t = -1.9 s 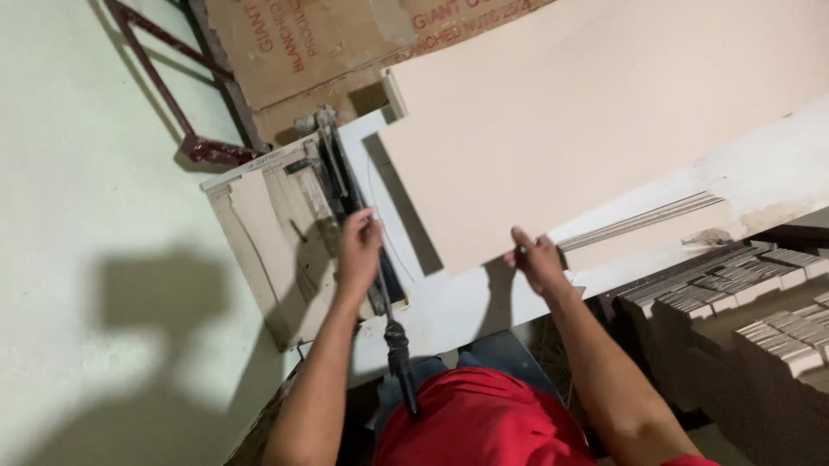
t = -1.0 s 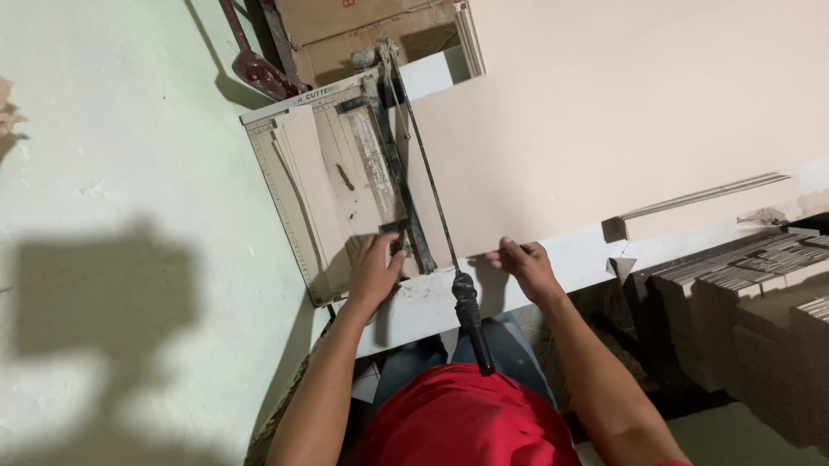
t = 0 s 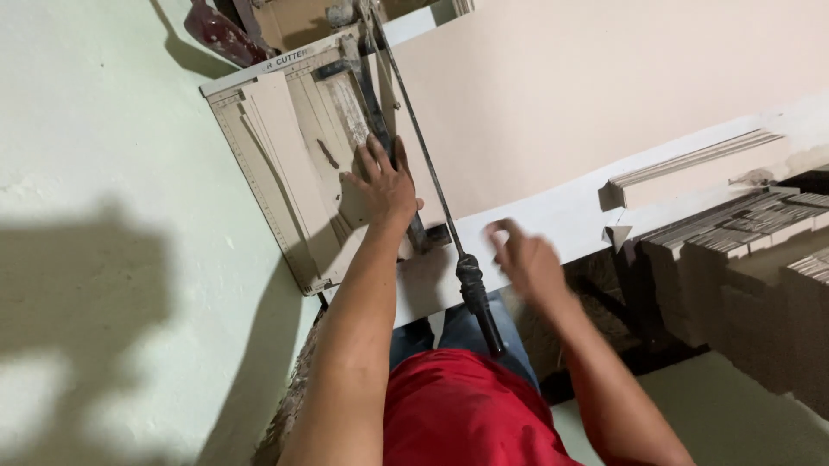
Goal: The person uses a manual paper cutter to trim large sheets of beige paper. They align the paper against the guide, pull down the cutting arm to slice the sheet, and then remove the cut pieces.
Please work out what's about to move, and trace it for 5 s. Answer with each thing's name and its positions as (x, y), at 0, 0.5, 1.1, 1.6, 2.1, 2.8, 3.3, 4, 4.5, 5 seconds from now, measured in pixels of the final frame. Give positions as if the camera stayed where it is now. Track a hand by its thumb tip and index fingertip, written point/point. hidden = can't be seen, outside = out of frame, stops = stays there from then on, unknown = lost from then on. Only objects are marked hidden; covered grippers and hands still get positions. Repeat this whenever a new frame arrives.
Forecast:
large beige paper sheet: (596, 91) (596, 91) (626, 67) (611, 69) (615, 71) (638, 75) (638, 75) (619, 77) (618, 67) (627, 64)
black-handled cutter arm: (456, 237) (442, 210) (451, 233) (451, 233) (450, 233) (444, 217) (449, 234) stops
beige paper strip: hidden (403, 131) (318, 159) (295, 158) hidden hidden hidden hidden hidden hidden
beige paper strip: hidden hidden hidden hidden hidden (405, 143) (389, 170) (299, 145) hidden hidden
left hand: (422, 203)/(396, 143) (420, 204)/(396, 144) (383, 237)/(394, 233) (406, 195)/(392, 153) (419, 204)/(396, 145) (420, 202)/(395, 140) (406, 228)/(415, 226) (358, 199)/(352, 177) (423, 206)/(396, 145) (419, 202)/(414, 149)
right hand: (485, 239)/(495, 236) (463, 282)/(467, 241) (541, 173)/(549, 190) (503, 195)/(500, 205) (443, 305)/(467, 248) (463, 280)/(464, 242) (529, 198)/(553, 197) (511, 197)/(508, 199) (457, 270)/(473, 237) (450, 292)/(469, 249)

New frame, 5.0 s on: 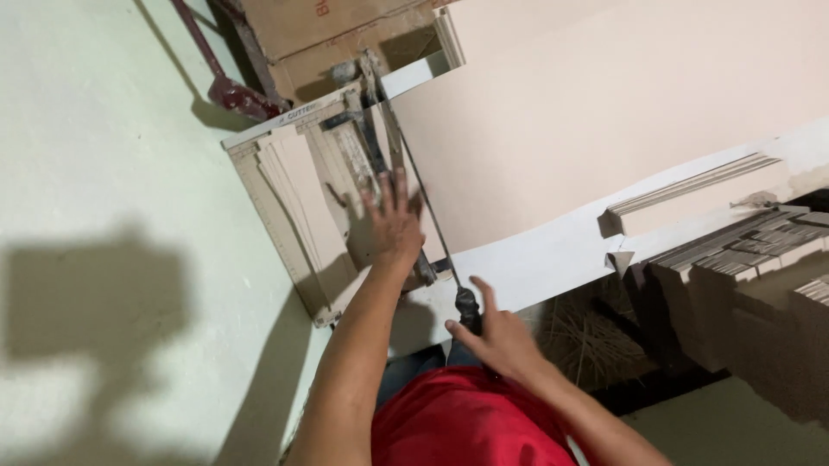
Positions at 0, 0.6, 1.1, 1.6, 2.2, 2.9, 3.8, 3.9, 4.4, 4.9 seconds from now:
large beige paper sheet: (609, 110) (609, 110) (614, 130) (600, 115) (610, 111) (611, 108) (606, 110) (605, 111) (618, 108) (624, 111)
beige paper strip: (399, 175) (323, 197) (306, 188) hidden hidden hidden hidden hidden hidden hidden
beige paper strip: hidden hidden hidden hidden (410, 177) (310, 198) (304, 206) hidden hidden hidden
beige paper strip: hidden hidden hidden hidden hidden hidden hidden hidden (412, 178) (303, 196)
left hand: (424, 234)/(417, 186) (350, 265)/(353, 269) (329, 196)/(274, 183) (430, 226)/(402, 169) (425, 235)/(401, 178) (370, 261)/(374, 266) (425, 233)/(400, 188) (427, 236)/(401, 182) (433, 231)/(415, 184) (363, 262)/(365, 267)
right hand: (451, 323)/(470, 280) (521, 241)/(520, 242) (547, 237)/(554, 246) (516, 224)/(513, 228) (463, 310)/(468, 277) (554, 206)/(557, 216) (458, 324)/(483, 287) (450, 339)/(478, 280) (461, 333)/(478, 280) (548, 209)/(551, 218)

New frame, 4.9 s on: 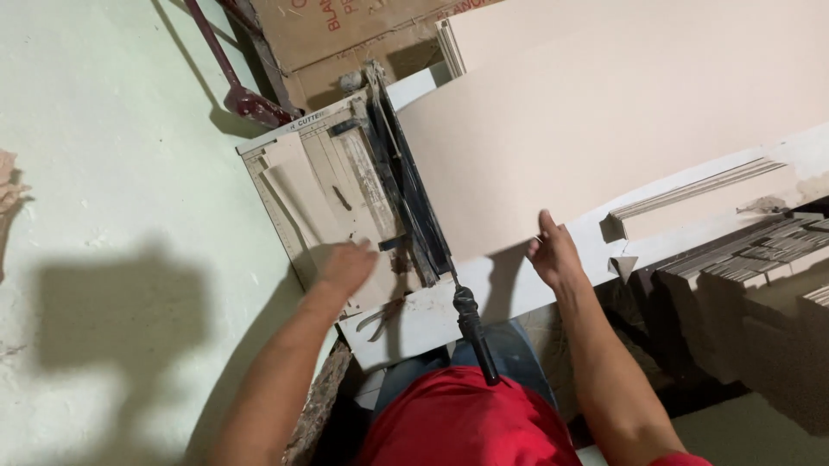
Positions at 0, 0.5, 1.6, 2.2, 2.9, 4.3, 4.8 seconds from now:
large beige paper sheet: (615, 116) (586, 120) (598, 111) (596, 136) (577, 121) (577, 145) (561, 129)
beige paper strip: hidden hidden (377, 199) (305, 197) (307, 209) hidden hidden
left hand: (365, 264)/(367, 270) (431, 238)/(405, 196) (418, 270)/(414, 265) (331, 219)/(288, 196) (427, 237)/(402, 192) (351, 265)/(354, 267) (425, 236)/(400, 183)
right hand: (545, 214)/(549, 223) (509, 228)/(503, 243) (490, 275)/(486, 268) (543, 239)/(549, 248) (466, 289)/(478, 262) (511, 243)/(511, 249) (485, 232)/(474, 247)

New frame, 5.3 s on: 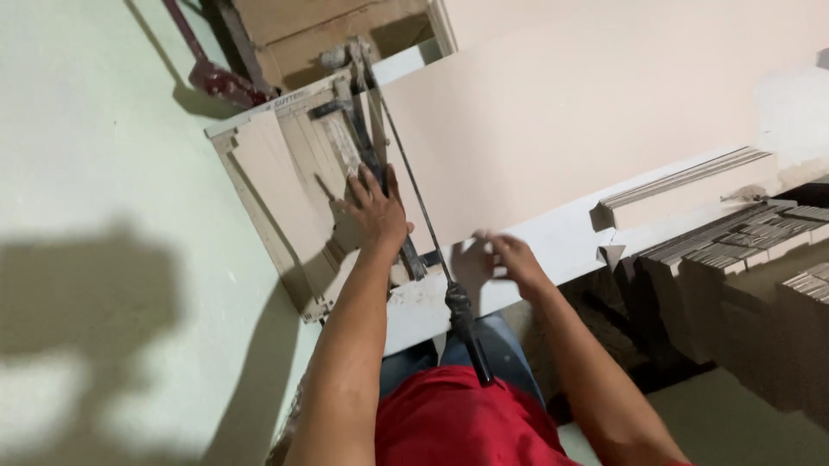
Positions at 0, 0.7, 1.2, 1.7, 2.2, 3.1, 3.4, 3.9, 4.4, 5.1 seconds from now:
large beige paper sheet: (563, 114) (579, 122) (584, 125) (548, 124) (558, 121) (563, 144) (540, 141) (537, 134) (539, 135) (552, 167)
beige paper strip: hidden (398, 171) (288, 189) (281, 199) hidden hidden hidden hidden hidden hidden
beige paper strip: hidden hidden hidden hidden (401, 170) (282, 191) (281, 189) hidden hidden hidden
beige paper strip: hidden hidden hidden hidden hidden hidden hidden hidden (399, 176) (284, 188)
left hand: (411, 227)/(387, 171) (413, 224)/(408, 175) (337, 248)/(338, 259) (419, 224)/(393, 170) (411, 230)/(391, 174) (329, 260)/(334, 264) (355, 237)/(356, 228) (415, 229)/(388, 174) (415, 224)/(400, 172) (332, 250)/(333, 254)
right hand: (488, 232)/(485, 240) (443, 328)/(463, 273) (542, 207)/(541, 216) (505, 223)/(503, 226) (449, 310)/(457, 275) (536, 222)/(539, 228) (505, 224)/(506, 235) (460, 293)/(464, 256) (447, 313)/(460, 272) (538, 234)/(539, 245)

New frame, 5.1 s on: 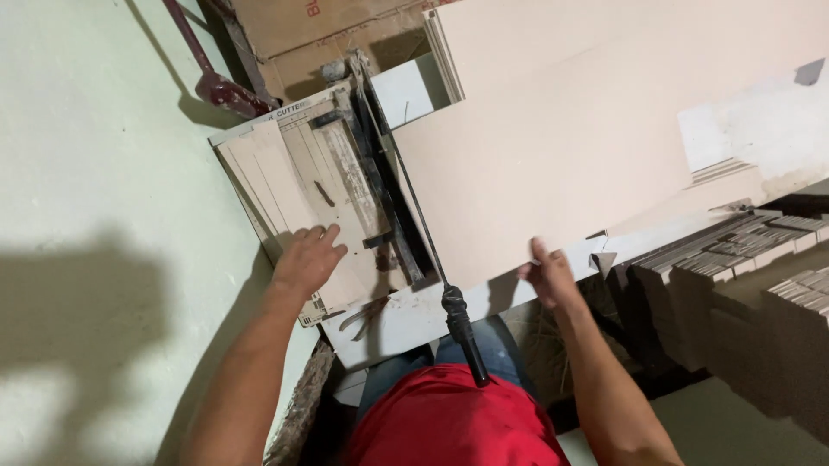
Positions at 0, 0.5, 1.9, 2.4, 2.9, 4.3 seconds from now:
large beige paper sheet: (544, 175) (515, 143) (537, 146) (593, 125) (658, 102) (532, 172)
left hand: (330, 255)/(331, 259) (415, 233)/(389, 179) (347, 258)/(349, 265) (325, 190)/(249, 178) (310, 181)/(246, 177) (342, 274)/(295, 248)
right hand: (531, 240)/(533, 250) (496, 223)/(492, 242) (579, 201)/(581, 207) unknown

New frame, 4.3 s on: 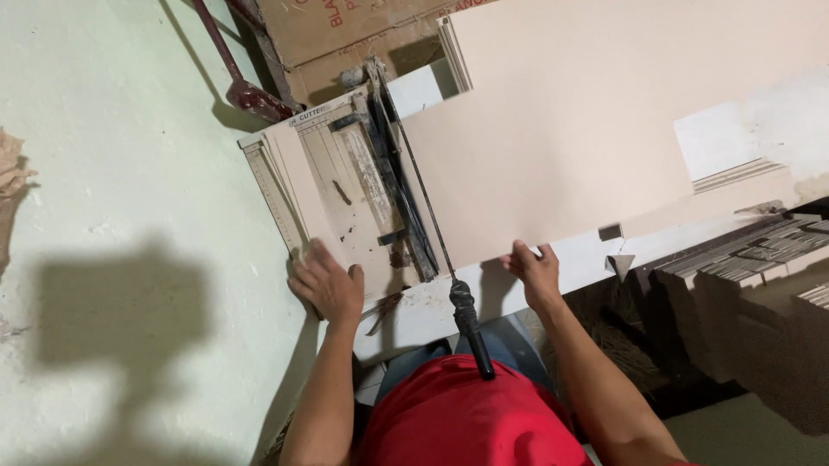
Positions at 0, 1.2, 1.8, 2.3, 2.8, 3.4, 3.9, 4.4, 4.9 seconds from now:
large beige paper sheet: (544, 168) (533, 146) (530, 141) (540, 142) (514, 153) (519, 147) (523, 141) (526, 163) (504, 150)
beige paper strip: hidden (406, 174) (403, 175) (297, 187) (302, 199) hidden hidden hidden hidden
beige paper strip: hidden hidden hidden hidden hidden (410, 180) (405, 193) (303, 181) (306, 196)
left hand: (356, 265)/(312, 240) (422, 233)/(402, 180) (422, 205)/(405, 176) (343, 256)/(348, 256) (428, 230)/(404, 183) (424, 236)/(403, 180) (428, 250)/(423, 254) (365, 237)/(364, 226) (424, 232)/(399, 187)
right hand: (517, 242)/(522, 241) (462, 312)/(466, 270) (444, 329)/(471, 273) (521, 210)/(522, 219) (493, 232)/(491, 238) (465, 312)/(467, 269) (482, 268)/(482, 269) (515, 239)/(520, 244) (471, 262)/(475, 254)

